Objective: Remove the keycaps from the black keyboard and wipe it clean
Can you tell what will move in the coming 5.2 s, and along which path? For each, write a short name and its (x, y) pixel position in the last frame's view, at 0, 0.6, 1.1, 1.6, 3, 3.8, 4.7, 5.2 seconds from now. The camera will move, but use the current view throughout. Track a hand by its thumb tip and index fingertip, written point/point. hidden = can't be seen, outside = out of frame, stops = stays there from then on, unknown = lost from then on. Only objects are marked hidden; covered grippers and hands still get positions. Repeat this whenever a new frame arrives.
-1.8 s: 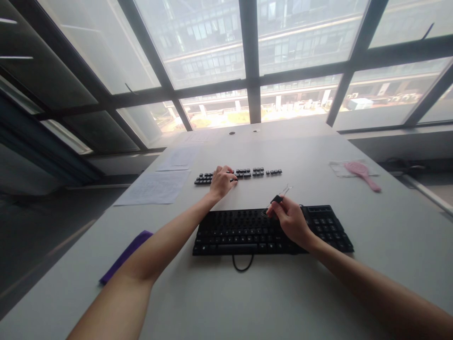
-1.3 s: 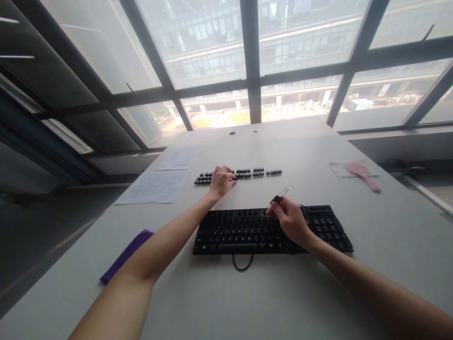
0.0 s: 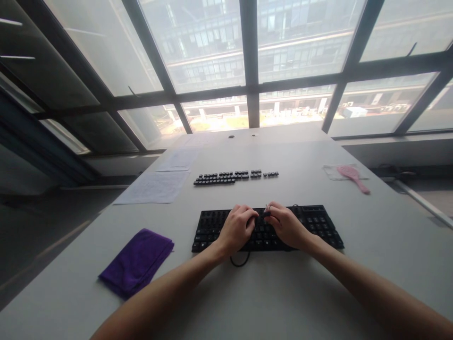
wire keycap puller with black handle: (268, 212) (277, 206) (278, 204) (288, 196) (284, 198) (275, 209) (280, 208) (283, 202)
black keycap: hidden (271, 215) (267, 213) (250, 194) (237, 181) stops
left hand: (255, 219)/(261, 218) (270, 222)/(271, 221) (269, 222)/(272, 211) (251, 194)/(251, 192) (238, 179)/(238, 179) (264, 214)/(267, 216) (274, 221)/(276, 219) (274, 221)/(278, 219)
right hand: (267, 216)/(267, 223) (273, 211)/(273, 218) (274, 207)/(272, 212) (283, 196)/(281, 204) (279, 199)/(277, 208) (274, 212)/(275, 219) (277, 212)/(276, 218) (278, 205)/(279, 211)

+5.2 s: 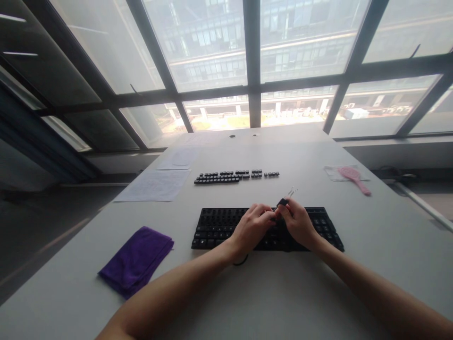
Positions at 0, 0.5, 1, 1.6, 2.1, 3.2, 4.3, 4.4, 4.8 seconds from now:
wire keycap puller with black handle: (283, 202) (282, 201) (282, 202) (286, 199) (298, 195) (299, 202) stops
black keycap: (274, 213) (245, 182) (241, 180) (241, 180) (241, 180) (241, 180) hidden hidden hidden
black keycap: hidden hidden hidden hidden hidden (284, 219) (248, 180) stops
left hand: (274, 222)/(278, 219) (244, 184)/(244, 183) (242, 182)/(242, 181) (239, 174)/(239, 174) (281, 229)/(280, 220) (282, 223)/(285, 223) (248, 181)/(247, 181) stops
right hand: (278, 205)/(279, 212) (278, 205)/(277, 213) (278, 206)/(276, 213) (281, 202)/(279, 210) (292, 197)/(291, 202) (293, 203)/(292, 210) stops

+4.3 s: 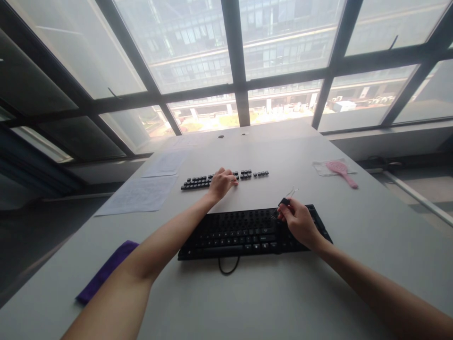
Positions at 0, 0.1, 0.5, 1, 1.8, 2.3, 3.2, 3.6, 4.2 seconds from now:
wire keycap puller with black handle: (285, 201) (285, 201) (285, 201) (286, 201) (281, 210) (285, 210) (291, 202) stops
black keycap: hidden hidden hidden hidden hidden (279, 220) (283, 214) (261, 196) (243, 179)
left hand: (237, 183)/(236, 183) (237, 183)/(236, 183) (237, 183)/(236, 183) (233, 178)/(233, 176) (269, 210)/(275, 209) (283, 227)/(280, 222) (284, 223)/(288, 217) (262, 198)/(262, 192) (243, 182)/(245, 181)
right hand: (280, 205)/(280, 211) (280, 204)/(280, 211) (279, 204)/(280, 211) (280, 205)/(281, 212) (280, 216)/(280, 223) (283, 214)/(281, 218) (287, 205)/(288, 211) stops

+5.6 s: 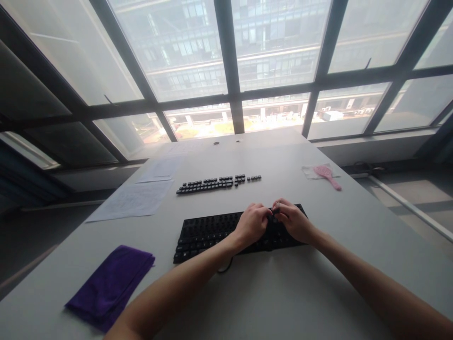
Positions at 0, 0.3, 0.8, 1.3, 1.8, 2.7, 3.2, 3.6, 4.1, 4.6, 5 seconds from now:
wire keycap puller with black handle: (276, 211) (279, 210) (284, 203) (287, 199) (285, 199) (286, 199) (286, 200) (286, 207) (281, 211) (287, 208) (289, 205)
black keycap: hidden hidden (276, 214) (276, 211) (244, 184) stops
left hand: (265, 216)/(273, 217) (277, 226)/(275, 221) (278, 220)/(278, 217) (276, 219)/(278, 214) (245, 185)/(245, 185) (242, 181)/(241, 180) (270, 216)/(274, 217) (265, 220)/(270, 219) (271, 222)/(276, 221) (282, 221)/(281, 219) (281, 224)/(285, 220)
right hand: (275, 212)/(275, 218) (277, 214)/(276, 219) (280, 208)/(279, 212) (282, 202)/(282, 209) (281, 203)/(280, 210) (282, 202)/(281, 208) (283, 204)/(284, 210) (283, 211)/(284, 218) (280, 215)/(279, 221) (284, 211)/(282, 214) (286, 207)/(286, 213)

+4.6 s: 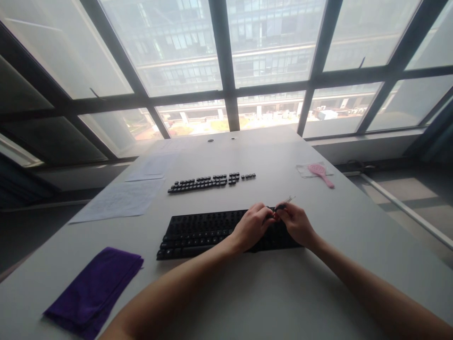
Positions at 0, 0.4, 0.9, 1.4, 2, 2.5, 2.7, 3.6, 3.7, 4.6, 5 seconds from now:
wire keycap puller with black handle: (280, 207) (283, 203) (284, 203) (284, 202) (282, 203) (293, 196) (295, 195) (286, 210) (287, 210) (293, 203) (292, 204)
black keycap: (274, 216) (274, 213) (244, 180) (241, 181) stops
black keycap: hidden hidden hidden hidden hidden hidden hidden (280, 220) (281, 219) (283, 213) (247, 182)
left hand: (275, 220)/(275, 218) (275, 223)/(279, 218) (244, 184)/(245, 182) (242, 182)/(243, 183) (240, 181)/(239, 183) (249, 182)/(250, 184) (265, 201)/(268, 202) (281, 226)/(280, 222) (281, 225)/(280, 222) (281, 219)/(283, 216) (247, 183)/(248, 183)
right hand: (278, 209)/(276, 212) (279, 206)/(279, 212) (279, 205)/(278, 212) (279, 205)/(277, 212) (279, 205)/(277, 212) (289, 197)/(286, 204) (290, 198)/(288, 205) (284, 214)/(283, 219) (284, 214)/(283, 219) (289, 206)/(289, 211) (287, 207)/(285, 212)

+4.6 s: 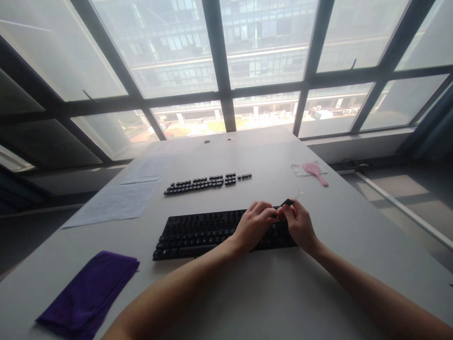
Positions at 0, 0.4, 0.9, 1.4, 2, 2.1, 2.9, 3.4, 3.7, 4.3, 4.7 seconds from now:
black keycap: (277, 212) (243, 182) (240, 180) (240, 180) (240, 181) (240, 181) (240, 181) (240, 181) (240, 181) hidden hidden
black keycap: hidden hidden hidden hidden hidden hidden (281, 216) (280, 215) (262, 194) (248, 185) (248, 183)
left hand: (275, 219)/(278, 215) (243, 184)/(244, 184) (242, 181)/(242, 181) (249, 186)/(252, 186) (268, 212)/(273, 214) (269, 214)/(274, 215) (281, 227)/(280, 217) (279, 224)/(284, 221) (263, 195)/(261, 194) (247, 188)/(252, 185) (246, 185)/(252, 184)

